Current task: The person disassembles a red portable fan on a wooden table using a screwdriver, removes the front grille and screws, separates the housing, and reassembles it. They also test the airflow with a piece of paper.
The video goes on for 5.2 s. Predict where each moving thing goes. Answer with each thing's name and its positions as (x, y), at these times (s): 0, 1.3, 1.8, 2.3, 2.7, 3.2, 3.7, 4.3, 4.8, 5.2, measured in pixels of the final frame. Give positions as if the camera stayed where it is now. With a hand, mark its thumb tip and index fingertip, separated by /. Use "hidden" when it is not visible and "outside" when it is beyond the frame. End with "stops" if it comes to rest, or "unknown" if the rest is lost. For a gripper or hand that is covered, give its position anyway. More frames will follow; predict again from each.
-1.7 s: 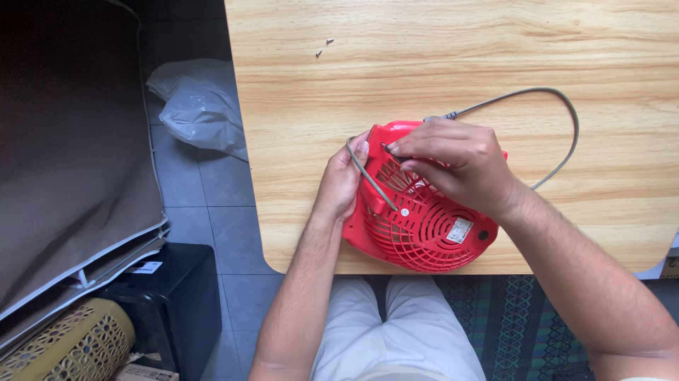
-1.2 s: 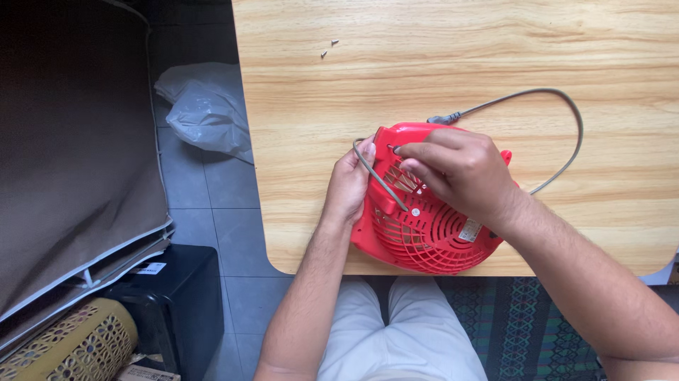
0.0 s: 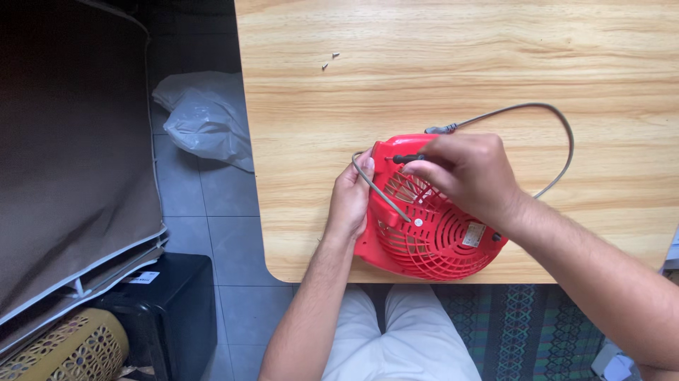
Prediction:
red portable fan body with cord: (433, 212) (428, 215) (429, 222) (431, 223) (438, 232) (446, 234) (444, 214) (458, 208) (444, 215) (448, 219)
small black screwdriver: (410, 159) hidden hidden hidden hidden hidden (471, 101) (514, 157) (496, 162) (490, 171)
left hand: (369, 160)/(381, 147) (372, 158)/(381, 136) (372, 162)/(386, 141) (377, 171)/(388, 141) (384, 183)/(391, 150) (398, 185)/(409, 146) (386, 171)/(400, 135) (396, 133)/(413, 108) (428, 161)/(446, 142) (432, 169)/(448, 147)
right hand: (410, 166)/(425, 155) (415, 175)/(400, 165) (398, 175)/(402, 154) (381, 183)/(405, 164) (378, 189)/(405, 164) (401, 190)/(422, 158) (462, 109)/(447, 87) (509, 158)/(515, 146) (492, 165)/(498, 152) (485, 175)/(493, 160)

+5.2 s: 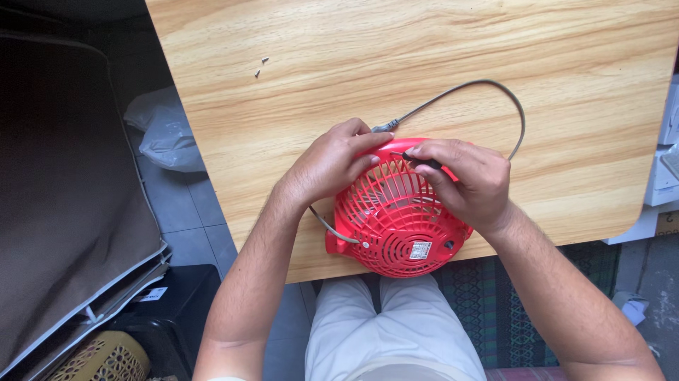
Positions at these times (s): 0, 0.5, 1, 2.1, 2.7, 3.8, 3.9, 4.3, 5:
red portable fan body with cord: (399, 210) (397, 209) (401, 208) (406, 200) (403, 218) (381, 178) (378, 166) (387, 119) (388, 112)
red fan front cover with white grille: hidden hidden hidden hidden hidden (330, 154) (325, 138) (352, 102) (383, 117)
small black screwdriver: (420, 161) (395, 164) (399, 152) (510, 162) hidden hidden hidden (443, 112) (459, 168)
left hand: (377, 162)/(389, 137) (377, 161)/(389, 138) (374, 152)/(383, 132) (355, 155)/(363, 144) (320, 163)/(341, 173) (283, 165)/(310, 167) (283, 161)/(298, 153) (378, 173)/(342, 143) (439, 213)/(431, 189)
right hand: (417, 165)/(420, 150) (402, 190)/(400, 171) (409, 157)/(398, 142) (524, 139)/(520, 139) (471, 251)/(477, 230) (446, 170)/(456, 137) (439, 151)/(449, 113) (423, 108)/(431, 76) (475, 140)/(458, 128)

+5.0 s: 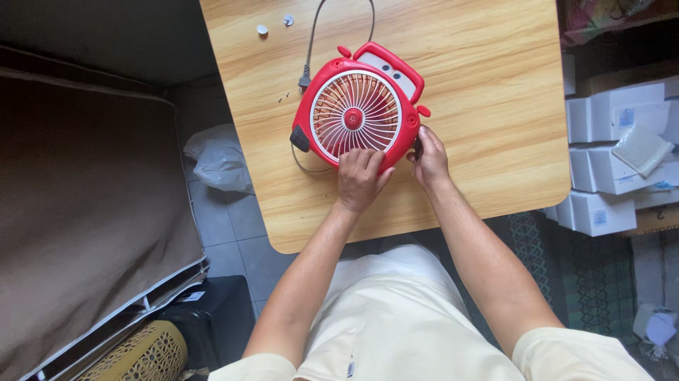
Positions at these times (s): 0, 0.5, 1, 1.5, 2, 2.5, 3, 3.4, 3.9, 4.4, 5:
red portable fan body with cord: (359, 111) (365, 120) (360, 119) (368, 115) (368, 118) (369, 124) (376, 130) (365, 125) (369, 126) (367, 125) (373, 125)
red fan front cover with white grille: (355, 114) (360, 120) (358, 123) (369, 119) (367, 124) (368, 128) (379, 136) (366, 127) (370, 126) (365, 125) (373, 126)
small black screwdriver: (416, 150) (418, 151) (420, 151) (432, 135) (438, 135) (435, 140) (444, 146) (429, 181) (436, 167) (436, 160) (438, 169)
left hand: (393, 171)/(384, 152) (323, 95)/(310, 84) (315, 119)/(303, 109) (326, 132)/(304, 118) (320, 131)/(307, 120) (320, 132)/(310, 127) (337, 153)/(329, 147) (330, 157)/(325, 151) (337, 159)/(335, 155) (334, 159)/(332, 154) (340, 158)/(336, 154)
right hand: (422, 129)/(412, 123) (418, 127)/(417, 119) (401, 143)/(417, 127) (412, 127)/(428, 110) (416, 127)/(430, 109) (416, 133)/(435, 108) (426, 143)/(435, 125) (413, 179)/(431, 151) (413, 158)/(435, 140) (419, 155)/(439, 133) (419, 162)/(442, 145)

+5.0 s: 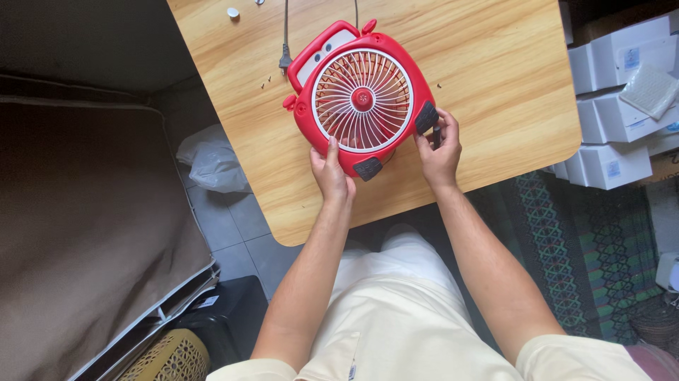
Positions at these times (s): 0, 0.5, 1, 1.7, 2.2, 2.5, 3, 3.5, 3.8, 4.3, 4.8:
red portable fan body with cord: (362, 98) (362, 101) (363, 98) (363, 97) (359, 99) (372, 97) (377, 95) (403, 83) (378, 92) (339, 108) (317, 128)
red fan front cover with white grille: (362, 99) (365, 103) (368, 101) (365, 100) (352, 103) (357, 104) (356, 103) (376, 92) (356, 100) (308, 120) (265, 147)
small black screwdriver: (436, 135) (441, 139) (438, 142) (433, 130) (429, 121) (436, 120) (425, 127) (434, 123) (402, 139) (378, 149) (354, 158)
left hand: (331, 138)/(327, 135) (354, 150)/(321, 136) (352, 148)/(319, 131) (330, 156)/(312, 142) (363, 142)/(315, 132) (364, 145)/(333, 132) (372, 143)/(343, 128) (393, 128)/(365, 110) (352, 145)/(337, 111) (337, 154)/(327, 120) (288, 180)/(296, 155)
right hand: (416, 131)/(438, 109) (416, 138)/(435, 119) (415, 138)/(435, 123) (433, 142)/(430, 133) (412, 119)/(414, 114) (409, 122)/(418, 114) (397, 122)/(408, 107) (399, 128)/(419, 98) (368, 153)/(390, 112) (353, 172)/(342, 133) (352, 166)/(358, 151)

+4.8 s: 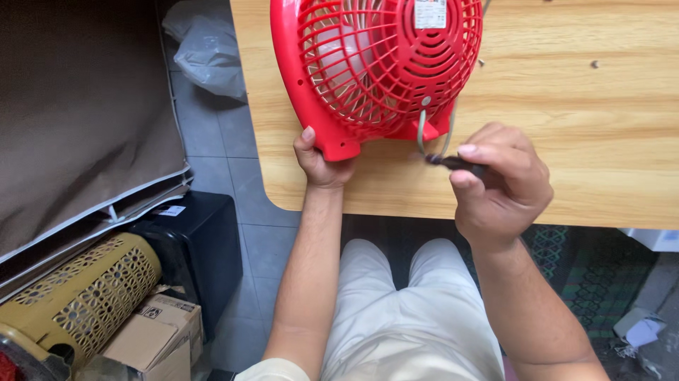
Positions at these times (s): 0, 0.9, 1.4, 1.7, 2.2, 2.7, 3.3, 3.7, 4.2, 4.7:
red portable fan body with cord: (380, 61) (378, 66) (389, 68) (387, 65) (388, 62) (393, 60) (398, 56) (405, 53) (408, 42) (412, 36)
red fan front cover with white grille: (289, 64) (288, 68) (294, 64) (292, 63) (295, 61) (298, 58) (302, 52) (308, 48) (313, 42) (320, 38)
small black screwdriver: (456, 163) (365, 156) (354, 153) (353, 149) (365, 150) (376, 153) (383, 152) (405, 142) (402, 142) (423, 140)
left hand: (309, 130)/(331, 93) (308, 134)/(332, 94) (317, 136)/(342, 97) (319, 135)/(343, 96) (321, 134)/(344, 95) (326, 133)/(347, 95) (329, 130)/(353, 94) (335, 129)/(356, 94) (340, 122)/(361, 86) (349, 123)/(369, 85)
right hand: (448, 176)/(467, 150) (364, 168)/(377, 154) (373, 169)/(362, 154) (374, 164)/(359, 151) (380, 166)/(378, 153) (397, 150)/(389, 147) (409, 166)/(393, 154) (407, 149)/(417, 136) (428, 145)/(425, 136) (440, 143)/(450, 128)

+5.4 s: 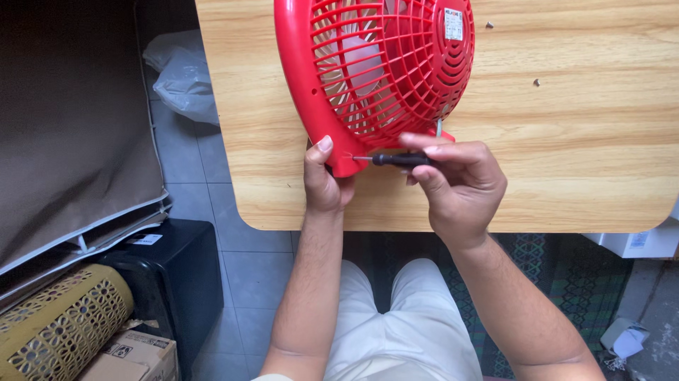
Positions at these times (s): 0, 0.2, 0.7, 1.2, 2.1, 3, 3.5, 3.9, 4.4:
red portable fan body with cord: (376, 69) (374, 70) (375, 72) (382, 70) (543, 52) (533, 50) (541, 44) (548, 43) (537, 49)
red fan front cover with white grille: (291, 68) (288, 70) (289, 70) (298, 66) (502, 45) (487, 37) (492, 30) (499, 30) (448, 15)
small black screwdriver: (399, 160) (390, 157) (390, 161) (392, 161) (523, 163) (543, 157) (557, 154) (571, 162) (601, 155)
left hand: (325, 142)/(340, 108) (321, 141)/(337, 107) (323, 145)/(339, 109) (332, 142)/(343, 105) (488, 133)/(468, 58) (499, 159)/(499, 78) (501, 161)/(492, 87) (502, 162)/(477, 100) (448, 135)/(414, 73)
right hand: (418, 170)/(431, 153) (414, 160)/(418, 159) (414, 171)/(415, 154) (409, 164)/(416, 156) (460, 167)/(512, 135) (513, 148)/(540, 118) (530, 146)/(536, 115) (549, 149)/(602, 90) (587, 145)/(626, 95)

